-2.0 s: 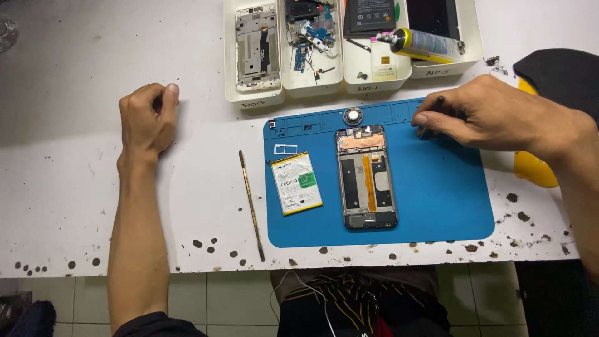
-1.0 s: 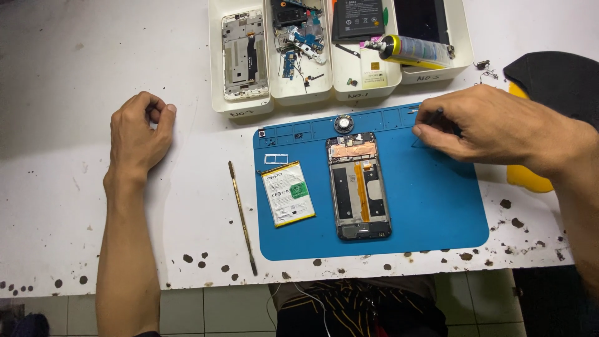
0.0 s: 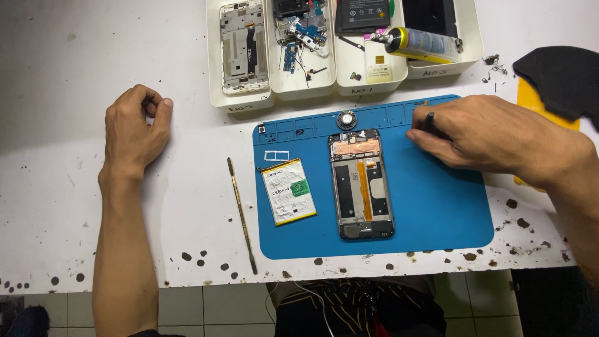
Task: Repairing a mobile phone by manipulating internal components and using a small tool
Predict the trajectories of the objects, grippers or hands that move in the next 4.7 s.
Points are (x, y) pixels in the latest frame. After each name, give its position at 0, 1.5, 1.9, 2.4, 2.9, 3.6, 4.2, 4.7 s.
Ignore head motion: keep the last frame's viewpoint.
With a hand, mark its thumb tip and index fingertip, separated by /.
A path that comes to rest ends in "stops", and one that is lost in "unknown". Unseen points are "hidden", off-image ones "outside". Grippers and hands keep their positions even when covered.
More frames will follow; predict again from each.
small black screwdriver: (428, 122) (414, 132) (414, 131) (416, 132) (435, 117) (387, 128) (399, 124) (394, 100)
left hand: (164, 103)/(159, 112) (164, 103)/(159, 110) (164, 103)/(159, 110) (164, 104)/(159, 111) (164, 103)/(159, 110) (164, 103)/(161, 106) (343, 166)/(349, 146) (340, 170)/(336, 173)
right hand: (413, 141)/(424, 140) (404, 149)/(430, 151) (405, 153)/(422, 152) (406, 148)/(430, 152) (410, 127)/(403, 117) (373, 165)/(373, 117) (379, 175)/(380, 102) (401, 133)/(378, 117)

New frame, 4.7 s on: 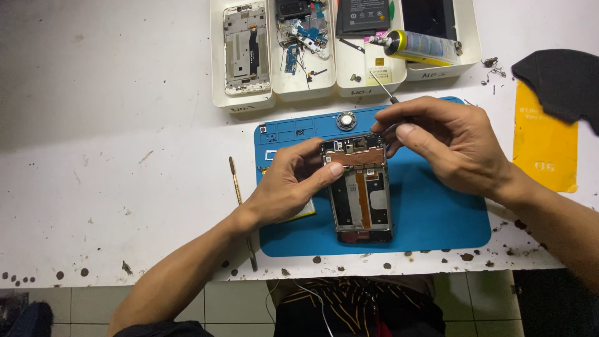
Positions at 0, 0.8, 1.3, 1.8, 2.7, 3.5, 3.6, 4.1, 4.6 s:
small black screwdriver: (394, 101) (402, 128) (389, 107) (387, 119) (412, 139) (405, 167) stops
left hand: (341, 168)/(336, 172) (339, 164)/(348, 167) (338, 172)/(336, 135) (340, 164)/(338, 134) (296, 136)/(293, 137) (267, 134)/(287, 118) (260, 128)/(279, 114) (234, 111)/(241, 101) (259, 137)/(267, 119)
right hand: (400, 133)/(379, 117) (376, 166)/(370, 127) (374, 163)/(369, 122) (370, 161)/(369, 125) (410, 172)/(394, 163) (410, 166)/(422, 153) (415, 157)/(407, 138) (414, 117)/(410, 104) (414, 123)/(427, 109)

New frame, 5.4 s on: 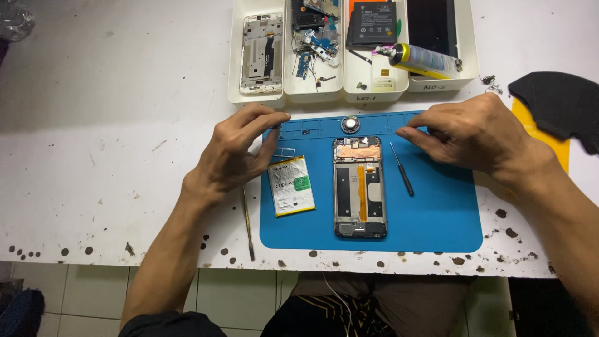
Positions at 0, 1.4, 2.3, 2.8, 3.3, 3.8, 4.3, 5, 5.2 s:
small square camera module: hidden hidden (309, 131) (332, 136) (338, 137) (339, 135) (338, 139) stops
left hand: (275, 130)/(287, 116) (299, 143)/(307, 126) (303, 140)/(311, 127) (327, 143)/(340, 121) (336, 145)/(342, 128) (343, 144)/(346, 125) (312, 147)/(336, 132) (339, 147)/(341, 138) (344, 146)/(341, 138)
right hand: (402, 136)/(411, 127) (405, 146)/(406, 134) (393, 154)/(395, 143) stops

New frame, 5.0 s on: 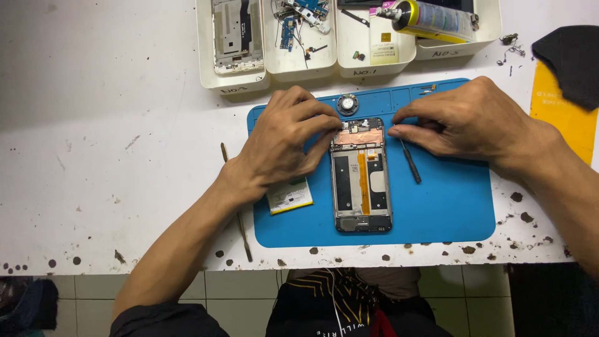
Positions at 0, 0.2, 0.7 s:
left hand: (337, 134)/(339, 123) (343, 133)/(339, 124) (317, 139)/(332, 123)

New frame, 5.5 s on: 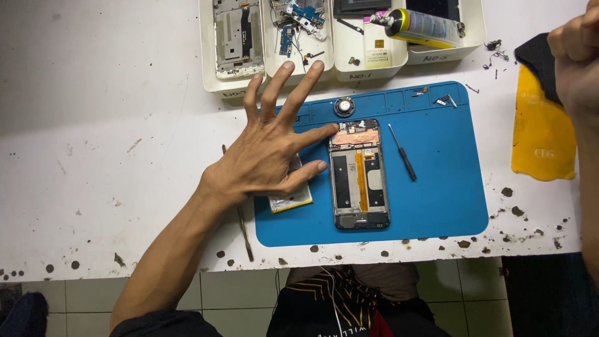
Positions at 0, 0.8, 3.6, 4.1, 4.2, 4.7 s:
left hand: (330, 168)/(339, 132) (327, 161)/(334, 129) (328, 149)/(342, 125) (324, 146)/(341, 126) (322, 146)/(341, 127) (320, 137)/(344, 125)

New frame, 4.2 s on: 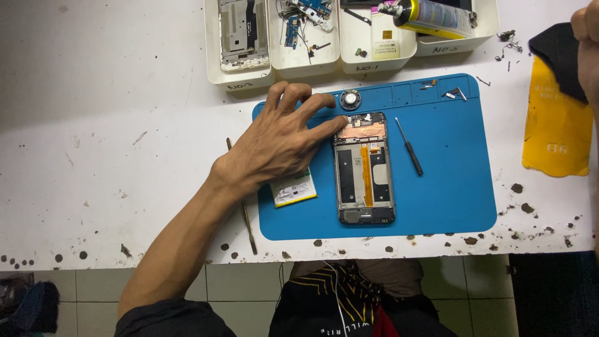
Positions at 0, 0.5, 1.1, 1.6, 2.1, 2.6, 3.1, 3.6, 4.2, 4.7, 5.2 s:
opened smartphone chassis: (364, 168) (364, 168) (364, 168) (364, 168) (364, 168) (364, 168) (365, 175) (367, 182) (363, 192) stops
small square camera module: hidden hidden hidden hidden (336, 122) (336, 122) (343, 124) (342, 139) hidden hidden (341, 144)
left hand: (325, 139)/(344, 119) (323, 129)/(348, 118) (324, 134)/(344, 117) (322, 143)/(344, 119) (289, 86)/(277, 96) (286, 88)/(281, 100) (333, 133)/(330, 103) (352, 157)/(354, 158) (351, 148)/(355, 158) (348, 147)/(352, 156) (358, 166)/(357, 158)

